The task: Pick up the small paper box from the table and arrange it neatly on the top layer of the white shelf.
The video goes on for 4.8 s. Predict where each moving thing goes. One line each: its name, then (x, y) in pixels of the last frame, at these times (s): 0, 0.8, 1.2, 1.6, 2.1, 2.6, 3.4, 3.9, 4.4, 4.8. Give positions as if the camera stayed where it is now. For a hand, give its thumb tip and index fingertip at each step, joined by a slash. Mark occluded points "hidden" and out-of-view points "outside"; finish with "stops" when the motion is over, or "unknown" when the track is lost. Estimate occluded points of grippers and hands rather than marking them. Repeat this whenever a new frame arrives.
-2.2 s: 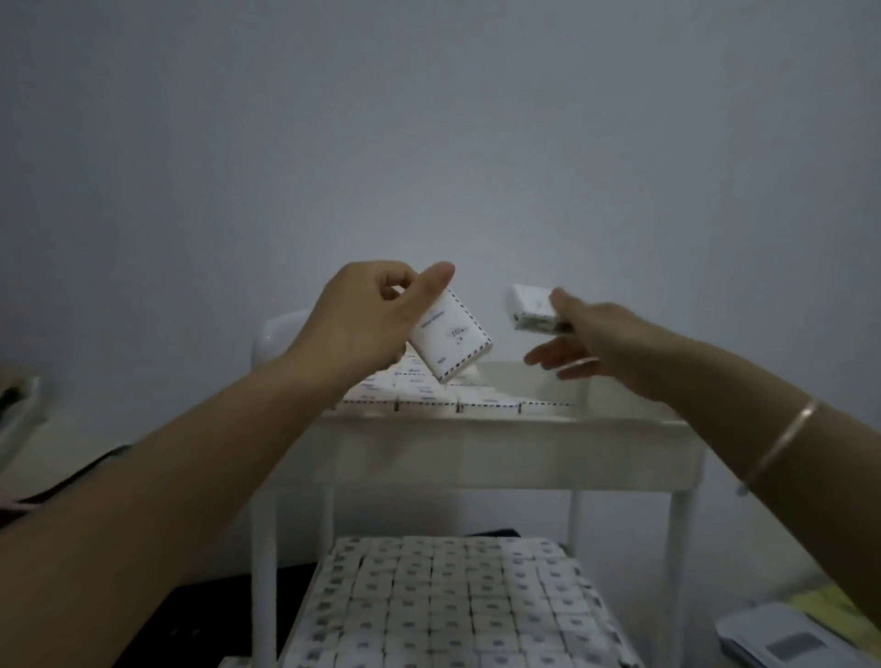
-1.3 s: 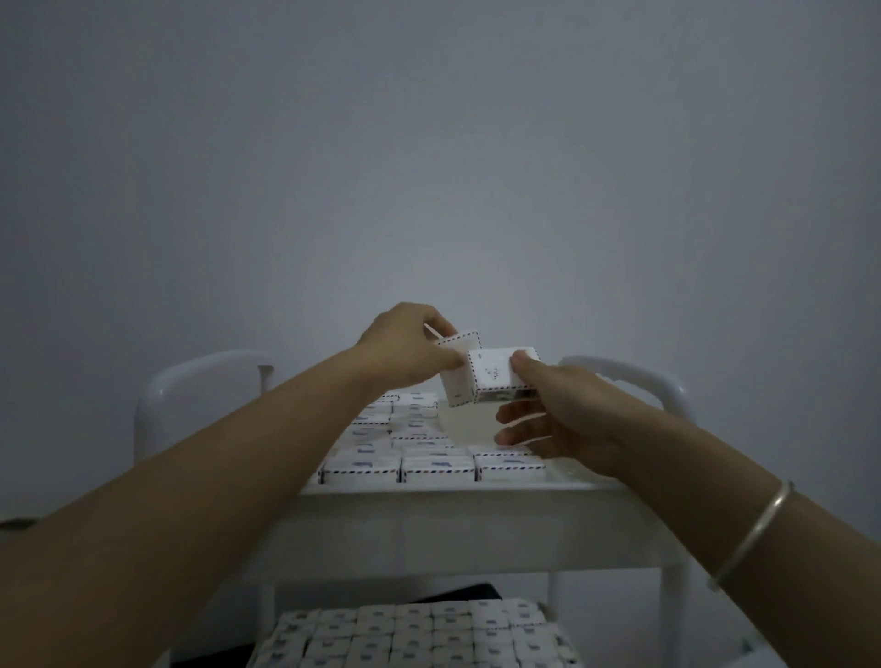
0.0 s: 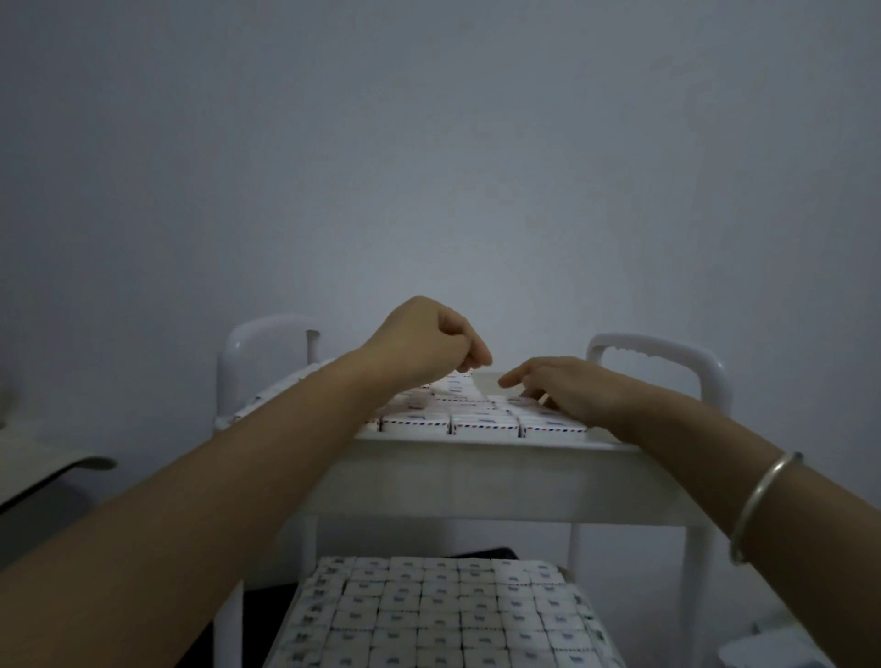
small white paper box: hidden outside outside outside outside (242, 504) (485, 325) (497, 383) hidden hidden
small white paper box: hidden hidden outside outside outside (345, 433) (506, 390) hidden hidden hidden
left hand: (448, 348)/(489, 362) outside outside outside outside (205, 518)/(244, 456) (478, 316)/(486, 289) (497, 382)/(509, 377) (431, 344)/(480, 348) (59, 591)/(87, 623)
right hand: (526, 377)/(498, 384) outside outside outside outside (349, 392)/(394, 382) (513, 380)/(499, 379) (527, 389)/(512, 395) (518, 325)/(498, 314) (115, 596)/(59, 589)

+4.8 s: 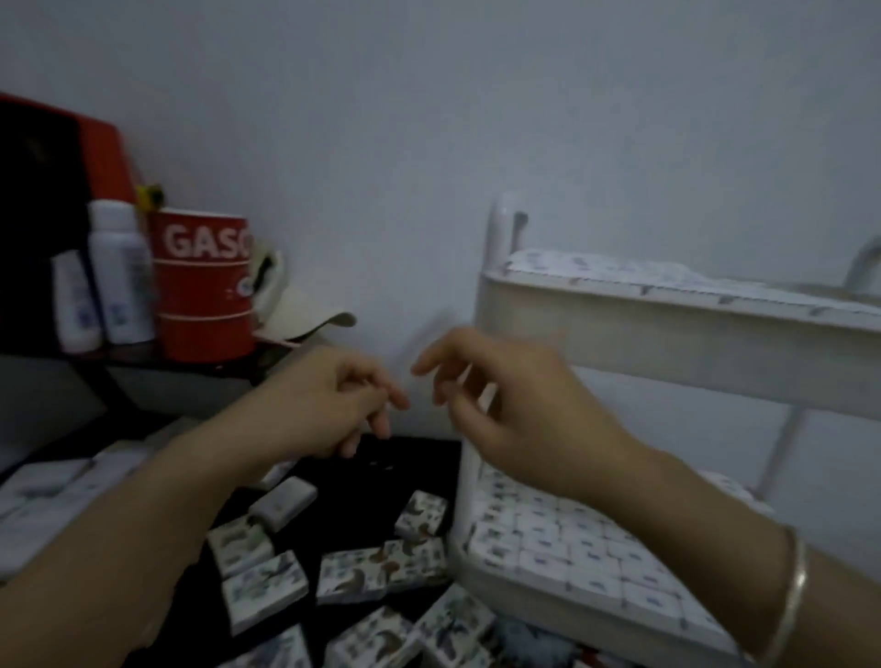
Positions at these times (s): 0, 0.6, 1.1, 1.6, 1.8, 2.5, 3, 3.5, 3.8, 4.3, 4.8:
small white paper box: (110, 622) (110, 622) (123, 614) (269, 477) (429, 382) (725, 203) (732, 231) (727, 271) (729, 276) hidden hidden
small white paper box: (282, 503) (282, 503) (313, 501) (412, 444) (540, 365) (772, 246) (736, 274) hidden hidden hidden hidden
left hand: (384, 383)/(404, 407) (93, 572)/(151, 561) (131, 628)/(160, 576) (286, 472)/(316, 429) (429, 376)/(452, 318) (763, 166)/(721, 171) (721, 222)/(745, 173) (721, 274)/(735, 265) (682, 249)/(722, 260) (510, 250)/(554, 270) (200, 474)/(230, 478)
right hand: (447, 383)/(414, 370) (307, 511)/(271, 472) (297, 514)/(313, 472) (403, 408)/(380, 410) (536, 328)/(519, 323) (758, 228)/(777, 207) (746, 279)/(731, 271) (794, 273)/(739, 277) (814, 263)/(769, 261) (582, 254)/(553, 266) (314, 452)/(302, 432)

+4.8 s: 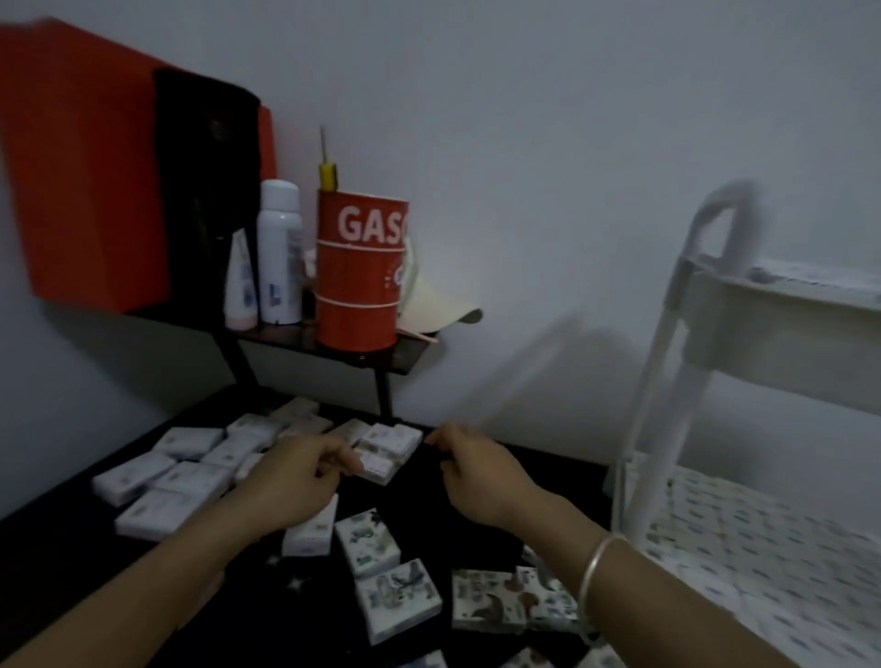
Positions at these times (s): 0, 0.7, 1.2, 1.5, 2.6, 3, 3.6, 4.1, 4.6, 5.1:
small white paper box: (311, 528) (311, 528) (311, 528) (311, 528) (529, 494) outside outside outside outside outside
small white paper box: (401, 441) (409, 477) (416, 507) (432, 517) (645, 507) outside outside outside hidden hidden
small white paper box: (374, 466) (365, 470) (407, 546) (423, 556) stops
small white paper box: (379, 437) (375, 446) hidden hidden (450, 515) stops
small white paper box: hidden (322, 429) (355, 488) (358, 502) hidden hidden hidden hidden hidden hidden
small white paper box: (350, 432) (350, 432) (388, 490) (404, 503) stops
small white paper box: (263, 508) (263, 508) (248, 604) (221, 593) stops
small white paper box: hidden (282, 478) (292, 557) (273, 555) stops
small white paper box: (158, 515) (143, 518) (107, 552) (98, 561) stops
small white paper box: (191, 481) (182, 480) (166, 519) (156, 530) stops
small white paper box: (231, 453) (220, 459) (232, 508) (232, 516) stops
small white paper box: (255, 428) (245, 430) (280, 472) hidden hidden hidden hidden hidden hidden hidden
small white paper box: (295, 410) (304, 409) (339, 457) (350, 467) hidden hidden hidden hidden hidden hidden
left hand: (331, 463)/(361, 473) (327, 431)/(320, 407) (364, 488)/(361, 454) (349, 485)/(367, 457) (569, 466)/(535, 448) outside outside outside outside outside
right hand: (443, 457)/(428, 432) (362, 450)/(369, 424) (395, 516)/(394, 473) (432, 499)/(441, 473) (639, 477)/(622, 451) outside outside outside outside outside

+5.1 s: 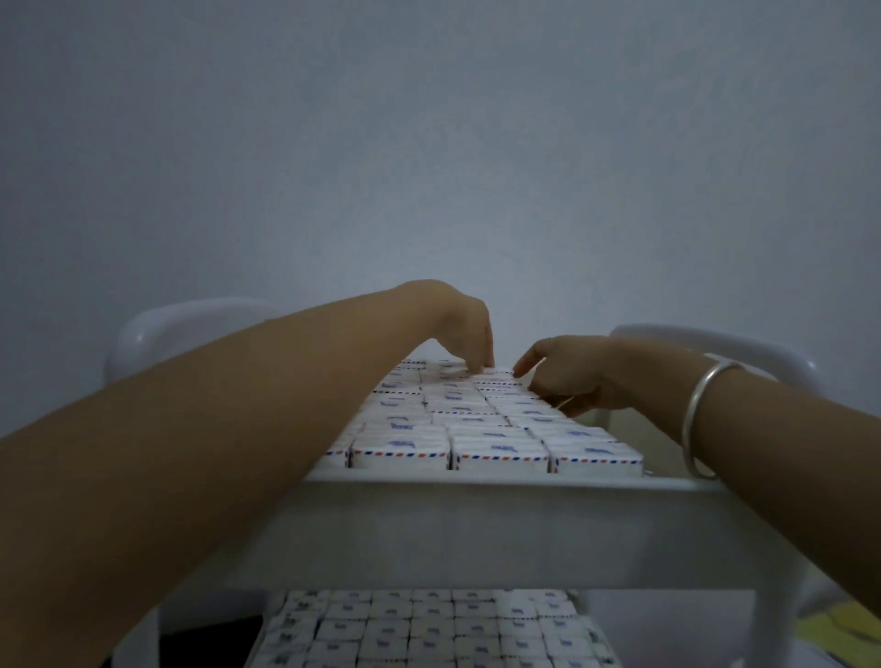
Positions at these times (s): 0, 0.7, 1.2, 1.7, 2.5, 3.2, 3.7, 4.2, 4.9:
small white paper box: outside outside outside outside outside (434, 307) (458, 295) (490, 336) (488, 371)
small white paper box: outside outside outside outside outside (624, 306) (548, 351) (544, 380) (552, 377)
left hand: (485, 364)/(494, 360) (161, 522)/(141, 573) outside outside outside (436, 289)/(426, 263) (456, 282)/(459, 264) (494, 329)/(499, 304) (486, 354)/(490, 359)
right hand: (538, 392)/(514, 383) (201, 446)/(142, 459) outside outside outside (606, 284)/(592, 261) (501, 320)/(517, 342) (493, 356)/(505, 373) (527, 345)/(525, 383)

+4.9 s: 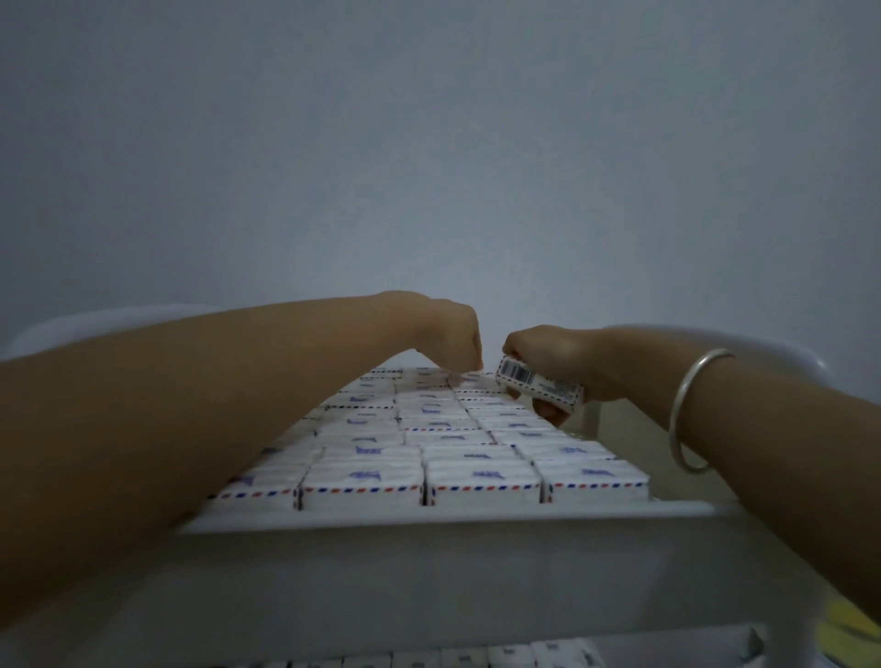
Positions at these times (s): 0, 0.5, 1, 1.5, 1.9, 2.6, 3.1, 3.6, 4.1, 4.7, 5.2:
small white paper box: (540, 383) (609, 357) (690, 484) hidden hidden hidden hidden hidden hidden hidden hidden
small white paper box: outside outside outside outside outside outside outside outside (500, 318) (601, 386) (608, 431)
small white paper box: outside outside outside outside outside outside outside hidden (711, 358) (674, 462) hidden
left hand: (468, 360)/(473, 365) (504, 363)/(496, 373) (601, 471)/(575, 450) outside unknown
right hand: (512, 349)/(510, 390) (571, 293)/(568, 311) (676, 461)/(658, 467) (586, 573)/(470, 523) outside outside outside unknown

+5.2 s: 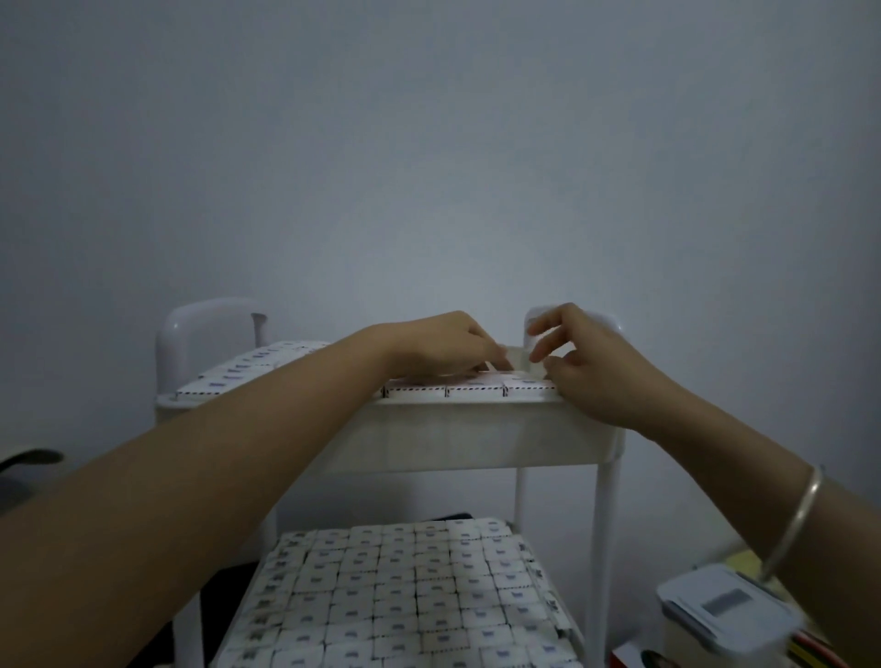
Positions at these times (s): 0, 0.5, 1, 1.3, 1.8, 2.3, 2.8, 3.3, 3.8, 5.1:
small white paper box: outside outside outside outside outside outside (226, 432) (494, 323) (503, 365) hidden
small white paper box: outside outside outside outside outside outside (274, 509) (570, 312) (525, 298) hidden
left hand: (506, 352)/(515, 373) (462, 328)/(493, 338) outside outside outside outside (240, 415)/(260, 374) (502, 317)/(502, 292) (497, 360)/(508, 360) outside
right hand: (549, 354)/(525, 334) (525, 343)/(494, 317) outside outside outside outside (324, 462)/(360, 442) (570, 275)/(599, 291) (532, 273)/(545, 269) (16, 592)/outside

